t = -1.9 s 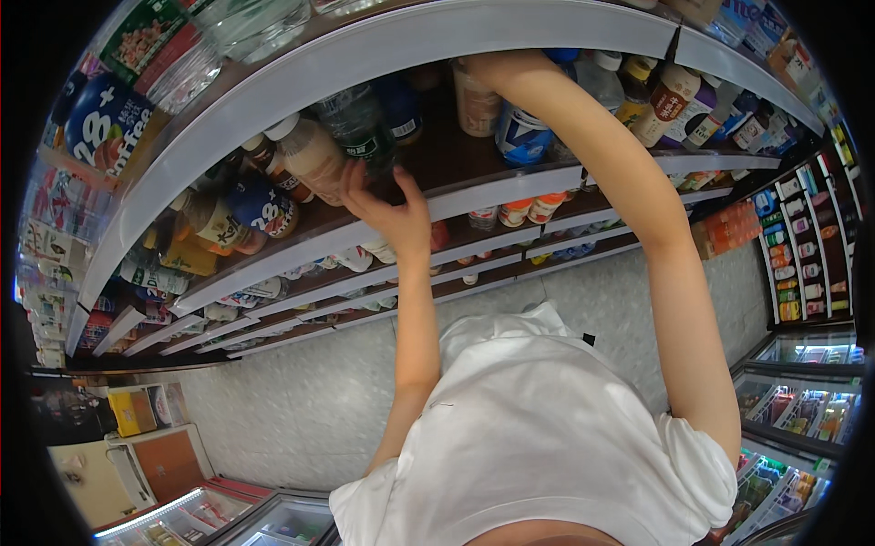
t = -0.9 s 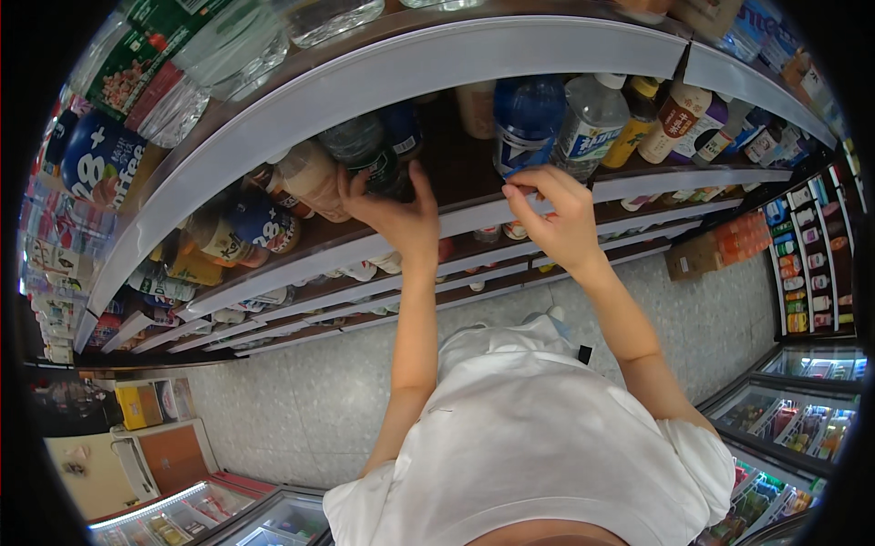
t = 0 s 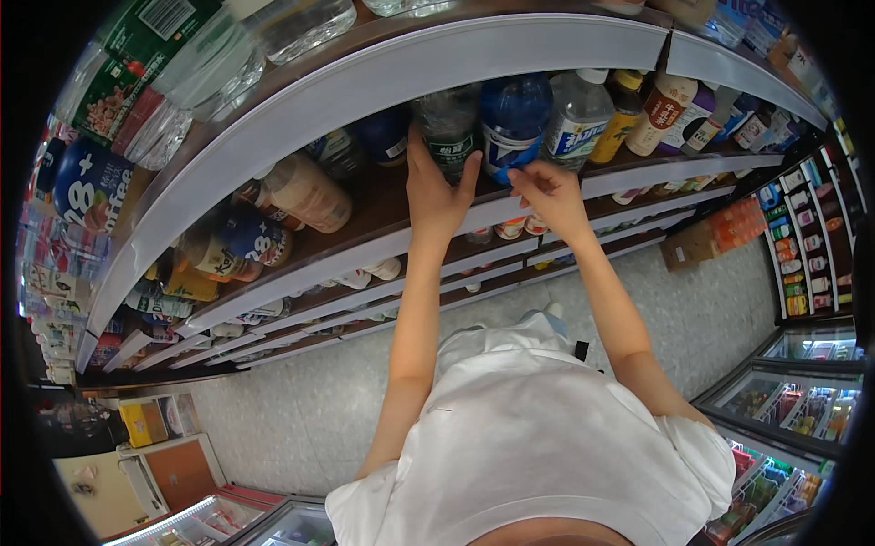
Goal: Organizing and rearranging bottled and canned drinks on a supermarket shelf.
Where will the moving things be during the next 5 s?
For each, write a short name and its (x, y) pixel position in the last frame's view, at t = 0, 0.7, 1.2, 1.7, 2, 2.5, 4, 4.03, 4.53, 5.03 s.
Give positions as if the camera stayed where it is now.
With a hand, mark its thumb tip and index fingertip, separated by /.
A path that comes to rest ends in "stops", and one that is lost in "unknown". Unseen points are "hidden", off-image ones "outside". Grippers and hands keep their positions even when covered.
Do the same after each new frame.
left hand: (478, 156)/(417, 118) (484, 155)/(412, 122) (482, 161)/(424, 123) (481, 161)/(427, 124) (481, 160)/(428, 125) (411, 154)/(400, 136) (418, 157)/(358, 140) (418, 157)/(358, 140) (407, 161)/(357, 152) (393, 164)/(362, 161)
right hand: (509, 177)/(513, 186) (513, 174)/(517, 187) (513, 173)/(520, 188) (512, 175)/(523, 192) (514, 175)/(523, 190) (512, 175)/(522, 191) (511, 177)/(521, 193) (511, 178)/(521, 193) (508, 193)/(523, 203) (508, 195)/(522, 205)

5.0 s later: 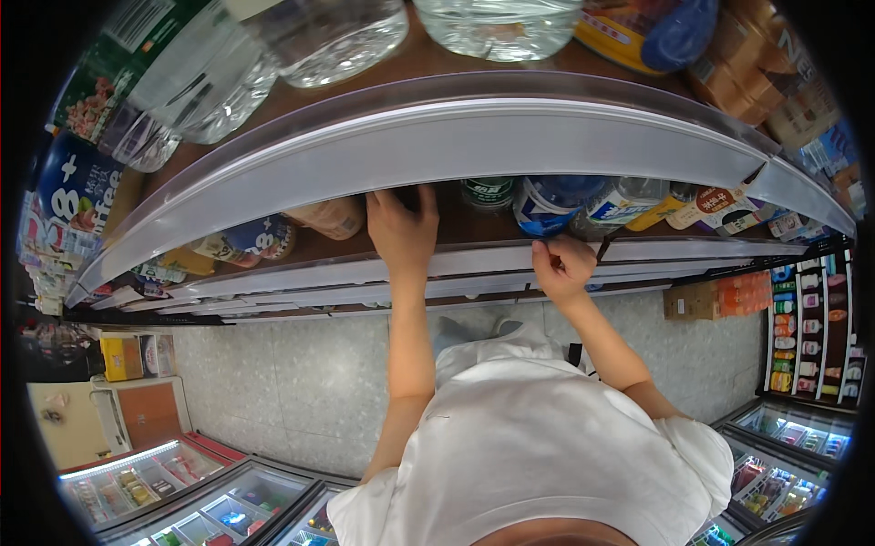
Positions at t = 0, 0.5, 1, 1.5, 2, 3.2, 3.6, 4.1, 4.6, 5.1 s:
beige milk tea bottle: (330, 217) (330, 217) (330, 217) (330, 217) (302, 210) (318, 224) (289, 223) stops
left hand: (420, 177)/(387, 167) (447, 205)/(439, 198) (340, 229)/(332, 225) (364, 234)/(358, 231) (358, 227)/(322, 214) (364, 229)/(361, 231) (362, 229)/(358, 235) stops
right hand: (533, 238)/(544, 253) (455, 250)/(465, 255) (406, 191)/(417, 167) (414, 172)/(424, 147) (366, 185)/(386, 152) (421, 202)/(475, 189) (435, 198)/(446, 212) (396, 200)/(405, 198) (362, 185)/(386, 153) (357, 183)/(382, 143)

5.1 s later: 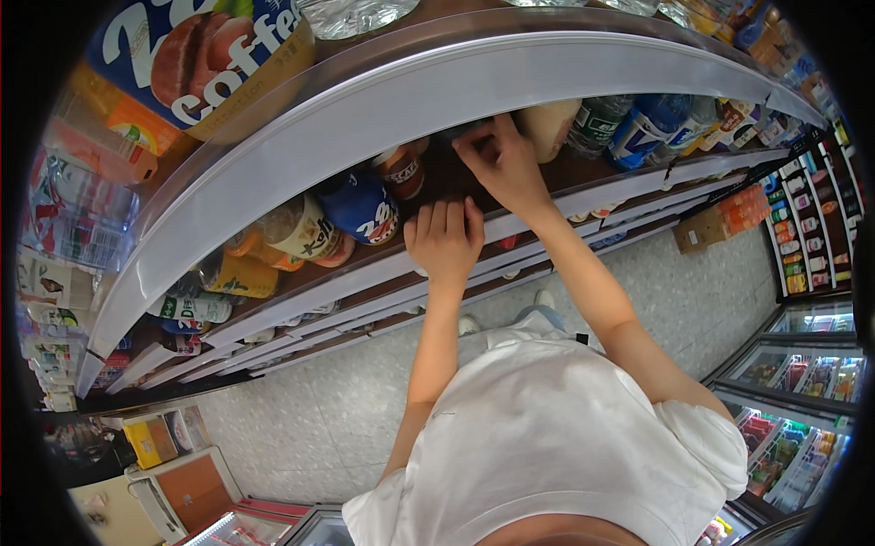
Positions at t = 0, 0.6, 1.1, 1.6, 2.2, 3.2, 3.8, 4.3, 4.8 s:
brown Nescafe coffee bottle: (401, 172) (401, 172) (401, 172) (401, 172) (401, 172) (453, 158) (535, 155) (568, 155) (582, 147)
left hand: (463, 200)/(460, 209) (465, 199)/(461, 210) (465, 201)/(461, 212) (465, 200)/(461, 211) (470, 205)/(465, 213) (471, 209)/(464, 214) (469, 207)/(466, 214) (401, 230)/(402, 228) (384, 235)/(348, 230)
right hand: (459, 147)/(476, 106) (459, 122)/(476, 100) (459, 113)/(463, 109) (445, 118)/(461, 109) (439, 153)/(466, 104) (448, 173)/(468, 121) (524, 182)/(561, 134) (550, 181)/(590, 146) (570, 173)/(604, 136)

